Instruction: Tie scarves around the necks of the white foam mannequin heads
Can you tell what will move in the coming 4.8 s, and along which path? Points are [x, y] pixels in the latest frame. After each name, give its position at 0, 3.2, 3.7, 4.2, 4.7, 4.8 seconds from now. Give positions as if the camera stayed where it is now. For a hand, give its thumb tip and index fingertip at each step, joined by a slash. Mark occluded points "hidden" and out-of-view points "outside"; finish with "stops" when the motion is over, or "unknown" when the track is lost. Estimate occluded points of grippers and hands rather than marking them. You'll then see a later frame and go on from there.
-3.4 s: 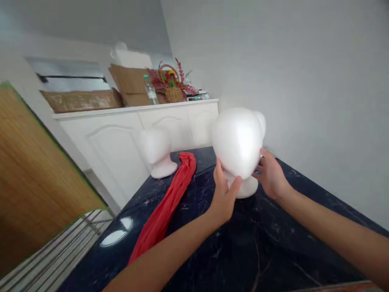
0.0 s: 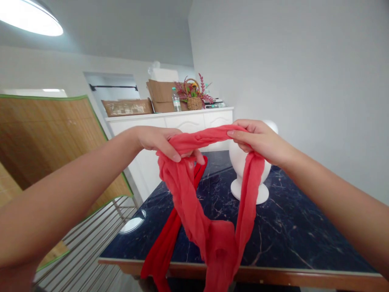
coral pink scarf: [204, 140] [227, 189] [233, 192] [234, 195] [241, 195] [243, 195]
left hand: [193, 141]/[193, 143] [235, 193]/[243, 191] [241, 197]/[243, 198] [238, 194]/[243, 194] [239, 190]/[232, 195] [238, 193]/[229, 197]
right hand: [225, 133]/[235, 140] [252, 190]/[250, 193] [241, 188]/[241, 192] [238, 200]/[240, 200] [262, 192]/[262, 192] [263, 192]/[262, 192]

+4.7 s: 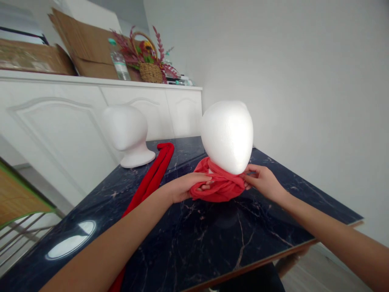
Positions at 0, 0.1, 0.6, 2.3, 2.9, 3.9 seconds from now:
coral pink scarf: [219, 185] [220, 184] [222, 186] [219, 195] [223, 191] [233, 188]
left hand: [215, 179]/[207, 186] [215, 183]/[203, 190] [210, 188]/[203, 195] [230, 196]/[235, 208] [233, 204]/[239, 212] [243, 289]/[249, 287]
right hand: [240, 177]/[240, 177] [241, 177]/[239, 177] [246, 174]/[245, 173] [236, 185]/[231, 214] [232, 188]/[219, 203] [231, 175]/[221, 184]

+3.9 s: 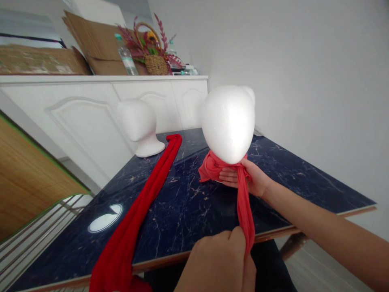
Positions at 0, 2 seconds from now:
white foam mannequin head: [228, 129] [261, 113]
coral pink scarf: [234, 171] [264, 142]
left hand: [237, 252]/[244, 252] [253, 147]/[244, 132]
right hand: [234, 161]/[223, 169] [269, 155]/[275, 136]

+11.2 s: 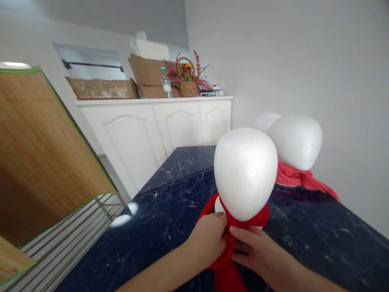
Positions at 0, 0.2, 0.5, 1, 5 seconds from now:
deep red scarf: [230, 237] [231, 238] [225, 235] [225, 230] [295, 227]
white foam mannequin head: [246, 178] [246, 178] [246, 178] [246, 178] [277, 174]
right hand: [229, 227]/[223, 217] [232, 228]/[227, 227] [259, 234]/[257, 232] [273, 221]/[271, 221] [277, 229]/[282, 189]

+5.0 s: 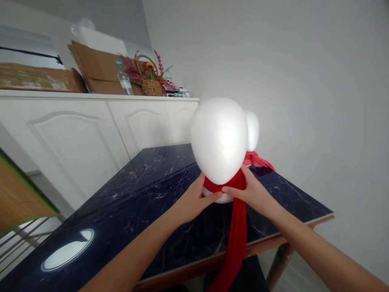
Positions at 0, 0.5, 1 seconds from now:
deep red scarf: [236, 185] [309, 145] [263, 176]
white foam mannequin head: [219, 146] [322, 73] [271, 145]
left hand: [222, 191]/[216, 164] [303, 162]/[283, 128] [262, 192]/[253, 166]

